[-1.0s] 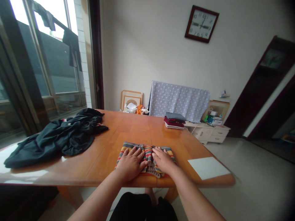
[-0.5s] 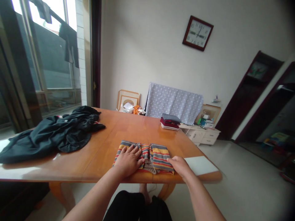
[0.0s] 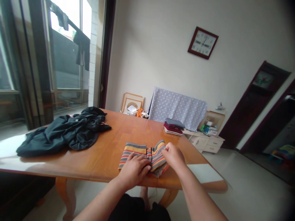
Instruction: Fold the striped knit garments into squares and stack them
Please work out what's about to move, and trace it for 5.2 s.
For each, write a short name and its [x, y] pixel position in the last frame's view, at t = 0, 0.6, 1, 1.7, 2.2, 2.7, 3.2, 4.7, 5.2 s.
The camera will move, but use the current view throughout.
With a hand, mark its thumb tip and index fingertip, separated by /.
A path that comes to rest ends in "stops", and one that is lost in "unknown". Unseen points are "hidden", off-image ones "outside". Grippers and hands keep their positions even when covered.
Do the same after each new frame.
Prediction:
multicolored striped knit garment: [146, 157] [132, 159] [133, 159] [137, 156] [136, 157] [137, 158] [146, 161] [162, 220] [164, 182]
left hand: [150, 167]/[151, 166] [130, 169]/[131, 173] [122, 161]/[124, 161] [130, 155]/[133, 153] [128, 152]/[125, 158] [130, 156]/[128, 156] [137, 160]/[138, 150] [157, 198]/[167, 183] [154, 165]/[152, 163]
right hand: [164, 150]/[166, 153] [131, 147]/[132, 148] unknown

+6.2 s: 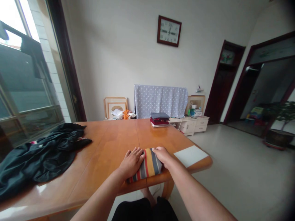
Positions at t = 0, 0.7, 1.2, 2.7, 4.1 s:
left hand: [144, 155]/[144, 149] [142, 161]/[143, 151] [142, 158]/[142, 152] [127, 146]/[128, 143] [146, 161]/[143, 151]
right hand: [152, 148]/[153, 153] [142, 160]/[144, 151] [145, 163]/[146, 151] [170, 147]/[161, 145] [163, 174]/[164, 177]

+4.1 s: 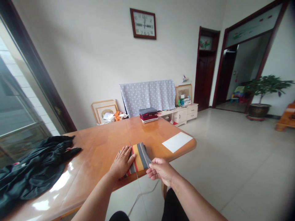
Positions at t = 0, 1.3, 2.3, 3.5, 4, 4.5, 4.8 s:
multicolored striped knit garment: [137, 160] [125, 163] [125, 165] [127, 164] [124, 165] stops
left hand: [134, 156]/[131, 149] [110, 168]/[112, 166] [112, 176]/[114, 177] [110, 175]/[113, 182] [109, 170]/[111, 166] [113, 167]/[116, 166] [109, 167]/[110, 166]
right hand: [149, 164]/[151, 167] [129, 152]/[131, 156] [117, 158]/[118, 162] [119, 158]/[119, 154] [116, 161]/[121, 163] [118, 157]/[121, 161] [118, 158]/[121, 162]

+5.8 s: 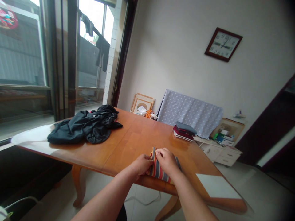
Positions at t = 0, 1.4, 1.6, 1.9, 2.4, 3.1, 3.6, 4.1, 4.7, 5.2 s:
multicolored striped knit garment: [162, 166] [164, 166] [166, 167] [167, 167] [169, 166] [164, 166] [165, 165] [165, 165] [173, 148] [169, 157]
right hand: [158, 154]/[155, 155] [153, 156]/[153, 151] [153, 157]/[153, 151] [154, 155]/[154, 147] [189, 146]/[182, 143] [169, 160]/[173, 154] [173, 159]/[170, 154] unknown

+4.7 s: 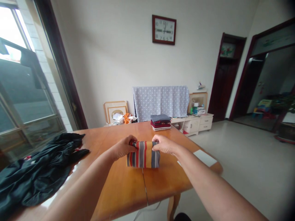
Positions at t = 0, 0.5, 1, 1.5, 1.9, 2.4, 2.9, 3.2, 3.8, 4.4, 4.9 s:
multicolored striped knit garment: [143, 155] [143, 167] [142, 170] stops
left hand: [136, 151]/[137, 145] [130, 180]/[135, 175] [129, 172]/[131, 171] [138, 177]/[144, 166] [133, 182]/[139, 170] [132, 183]/[136, 181] [133, 187]/[135, 184] [121, 167]/[124, 166] [130, 161]/[131, 164] [128, 160]/[131, 159] [129, 159]/[131, 157]
right hand: [154, 150]/[153, 146] [160, 180]/[153, 174] [161, 187]/[153, 178] [161, 183]/[155, 176] [158, 177]/[155, 176] [156, 176]/[155, 178] [134, 166]/[141, 156] [134, 167]/[141, 157] [132, 172]/[133, 161] [130, 175]/[133, 162] unknown

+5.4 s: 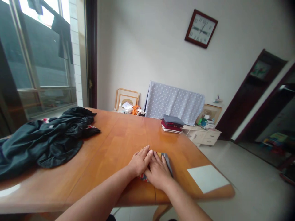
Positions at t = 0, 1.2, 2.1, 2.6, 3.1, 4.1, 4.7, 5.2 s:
left hand: [151, 154]/[150, 148] [155, 159]/[153, 151] [153, 161]/[154, 153] [135, 159]/[139, 155] [142, 178]/[144, 173] [138, 172]/[136, 176] [133, 156]/[134, 157] [157, 158]/[154, 150]
right hand: [144, 166]/[144, 152] [173, 161]/[169, 155] [150, 152]/[146, 147] [147, 157]/[144, 151] [147, 156]/[144, 151] [144, 159]/[146, 151] [146, 157]/[148, 150] [177, 159]/[171, 159]

